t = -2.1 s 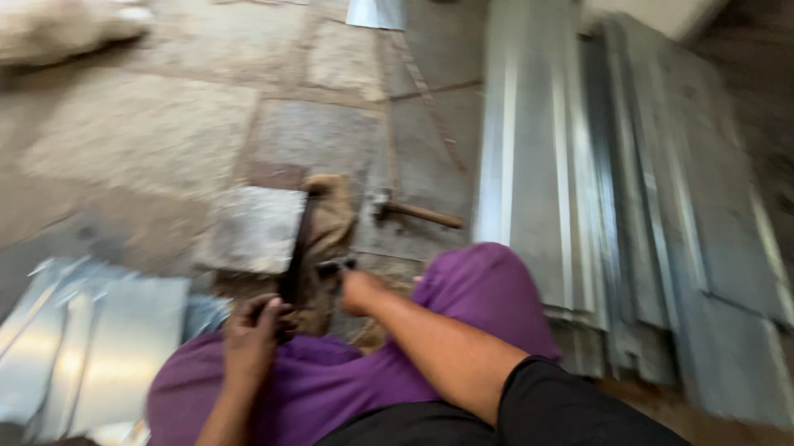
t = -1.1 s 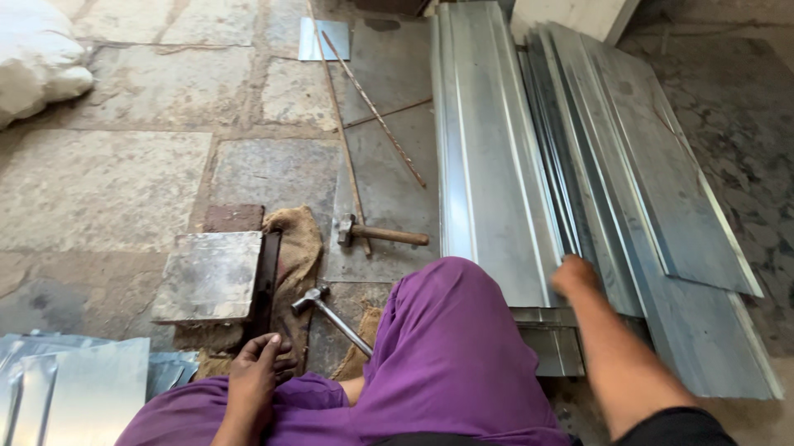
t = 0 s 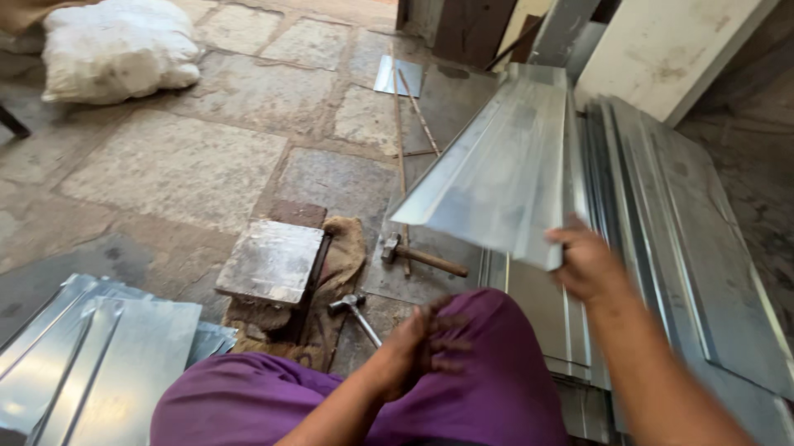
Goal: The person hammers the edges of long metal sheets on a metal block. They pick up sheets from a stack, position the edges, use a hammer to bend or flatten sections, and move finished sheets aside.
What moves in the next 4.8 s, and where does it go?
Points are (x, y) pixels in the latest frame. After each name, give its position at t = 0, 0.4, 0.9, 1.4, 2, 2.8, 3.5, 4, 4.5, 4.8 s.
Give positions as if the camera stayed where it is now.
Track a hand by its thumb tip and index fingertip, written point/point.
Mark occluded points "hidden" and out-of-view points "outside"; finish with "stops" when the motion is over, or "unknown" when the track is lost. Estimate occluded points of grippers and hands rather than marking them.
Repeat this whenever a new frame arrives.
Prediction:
long ribbed galvanized metal sheet: (511, 164) (443, 195) (377, 239) (245, 255) (278, 196) (292, 183) (262, 160) (242, 172) (241, 168) (241, 166)
steel-handled ball-peen hammer: (363, 323) (363, 323) (363, 323) (363, 323) (363, 323) (363, 323) (376, 316) (387, 325) (375, 225) (352, 165)
left hand: (413, 295)/(447, 291) (338, 258)/(336, 261) (214, 359)/(219, 356) (95, 435)/(99, 428) (206, 313)/(184, 331) (243, 280)/(219, 273) (266, 255)/(249, 247) (267, 244)/(252, 241) stops
right hand: (553, 231)/(558, 216) (426, 263)/(406, 267) (427, 237)/(411, 239) (307, 253)/(305, 256) (380, 242)/(376, 242) (380, 267)/(377, 263) (363, 292)/(365, 287) (378, 325)/(388, 313) (387, 245)/(388, 234) (389, 178)/(389, 171)

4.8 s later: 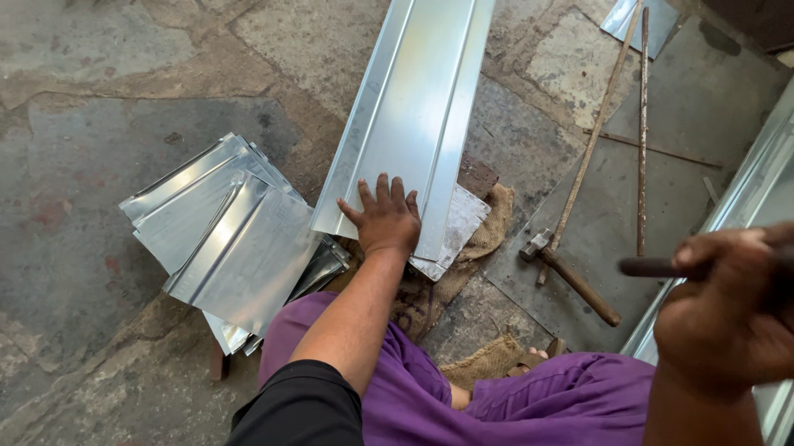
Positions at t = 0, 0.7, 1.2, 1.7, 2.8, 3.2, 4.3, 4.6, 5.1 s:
long ribbed galvanized metal sheet: (419, 89) (420, 86) (416, 85) (415, 81) (416, 77) (419, 80) (421, 81) (422, 83) (445, 113)
steel-handled ball-peen hammer: (738, 266) (737, 284) (656, 207) (519, 233) (497, 236) (792, 225) (503, 213) (531, 234) (530, 239)
left hand: (411, 196)/(395, 181) (410, 196)/(392, 180) (408, 198)/(391, 183) (406, 202)/(389, 186) (408, 200)/(391, 184) (408, 203)/(392, 188) (410, 205)/(395, 186) (411, 222)/(396, 196) (378, 267)/(372, 232)
right hand: (696, 253)/(699, 239) (667, 289)/(695, 266) (608, 247)/(633, 220) (519, 256)/(530, 230) (516, 253)/(519, 229) (709, 220)/(707, 219) (503, 247)/(517, 214) (527, 265)/(540, 239) (522, 270)/(533, 245)

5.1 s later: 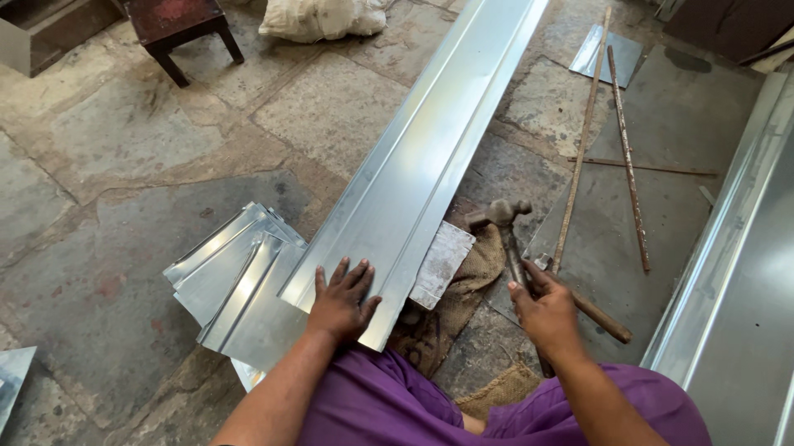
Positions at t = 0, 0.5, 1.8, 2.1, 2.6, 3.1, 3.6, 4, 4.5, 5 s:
long ribbed galvanized metal sheet: (422, 155) (422, 152) (414, 165) (411, 166) (411, 164) (413, 160) (418, 164) (425, 171) (415, 177) (418, 176)
steel-handled ball-peen hammer: (515, 256) (450, 260) (574, 222) (656, 269) (578, 204) (455, 246) (446, 273) (624, 237) (470, 228) (442, 283)
left hand: (378, 298)/(370, 267) (379, 303)/(365, 262) (389, 309)/(374, 261) (390, 305)/(374, 261) (388, 306)/(371, 263) (383, 302)/(379, 267) (381, 302)/(383, 273) (373, 303)/(382, 274) (376, 307)/(384, 279) (365, 318)/(376, 288)
right hand: (509, 285)/(518, 261) (459, 283)/(461, 256) (533, 256)/(538, 241) (597, 279)/(607, 252) (531, 256)/(548, 217) (461, 280)/(471, 249) (449, 288)/(451, 275) (540, 263)/(571, 226) (471, 270)/(491, 238) (449, 296)/(455, 273)

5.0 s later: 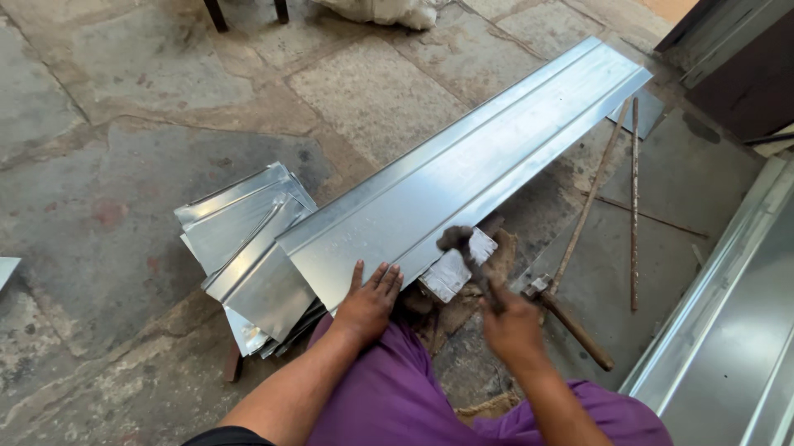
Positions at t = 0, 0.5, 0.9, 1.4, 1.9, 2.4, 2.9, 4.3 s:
long ribbed galvanized metal sheet: (466, 172) (468, 171) (459, 174) (467, 177) (460, 180) (465, 177) (460, 180) (453, 186)
steel-handled ball-peen hammer: (479, 275) (523, 285) (732, 251) (511, 240) (480, 283) (628, 268) (534, 203) (476, 257)
left hand: (382, 296)/(399, 269) (381, 295)/(399, 269) (365, 304)/(389, 276) (371, 309)/(390, 281) (368, 313)/(389, 282) (368, 311)/(389, 281) (382, 308)/(383, 281) (328, 269)/(308, 274)
right hand: (484, 289)/(492, 269) (504, 299)/(506, 286) (648, 257)/(652, 254) (514, 280)/(530, 249) (493, 294)/(502, 273) (553, 269)/(566, 263) (503, 238)/(515, 235) (489, 283)/(497, 271)

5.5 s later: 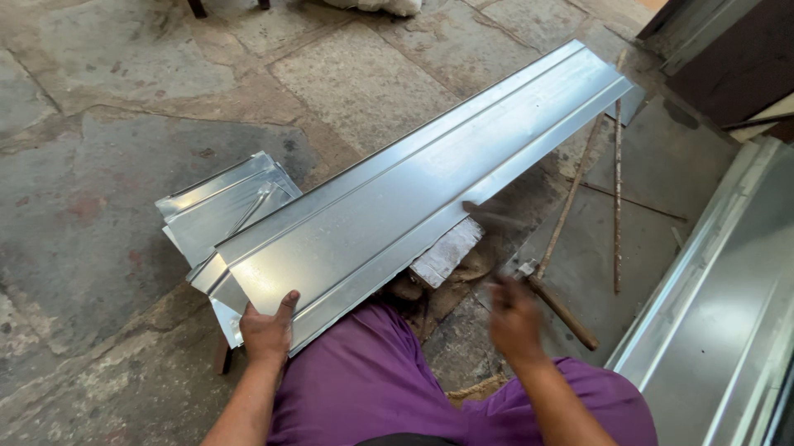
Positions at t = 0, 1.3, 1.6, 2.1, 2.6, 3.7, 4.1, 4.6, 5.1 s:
long ribbed galvanized metal sheet: (428, 192) (409, 201) (407, 202) (403, 202) (399, 202) (397, 217) (391, 222) (391, 221) (386, 227)
steel-handled ball-peen hammer: (502, 258) (496, 261) (627, 195) (497, 245) (514, 246) (754, 269) (519, 236) (511, 259) (772, 310)
left hand: (299, 293)/(273, 297) (280, 317)/(255, 326) (276, 318)/(247, 327) (276, 322)/(244, 329) (272, 326)/(244, 337) (257, 339)/(233, 348) (250, 346)/(224, 348) (248, 349)/(221, 351) (238, 357)/(208, 341)
right hand: (515, 284)/(505, 281) (501, 283)/(501, 275) (608, 255)/(591, 267) (503, 281)/(508, 277) (514, 273)/(517, 258) (680, 297)/(673, 258) (516, 271)/(519, 264) (518, 282)/(521, 270) (660, 307)/(650, 274)

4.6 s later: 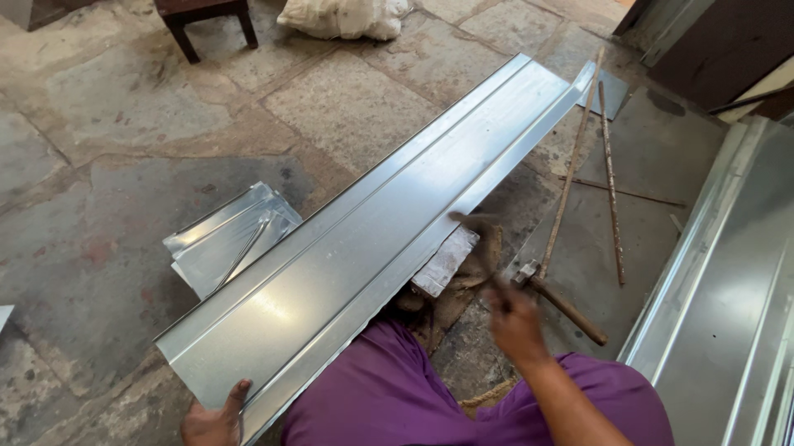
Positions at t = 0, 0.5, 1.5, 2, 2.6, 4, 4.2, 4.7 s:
long ribbed galvanized metal sheet: (378, 240) (374, 247) (370, 257) (379, 262) (387, 245) (364, 270) (359, 263) (356, 256)
steel-handled ball-peen hammer: (488, 264) (708, 283) (471, 275) (491, 288) (493, 281) (500, 304) (520, 280) (506, 275)
left hand: (249, 381)/(224, 386) (241, 390)/(211, 378) (240, 395)/(218, 387) (224, 352)/(157, 338) (322, 227)/(300, 245) (313, 228)/(291, 248) stops
right hand: (496, 286)/(499, 274) (612, 292)/(602, 263) (477, 305)/(489, 294) (495, 314)/(496, 317) (500, 307)/(501, 303) (508, 345)/(509, 335) (523, 324)/(527, 312) (495, 302)/(498, 281)

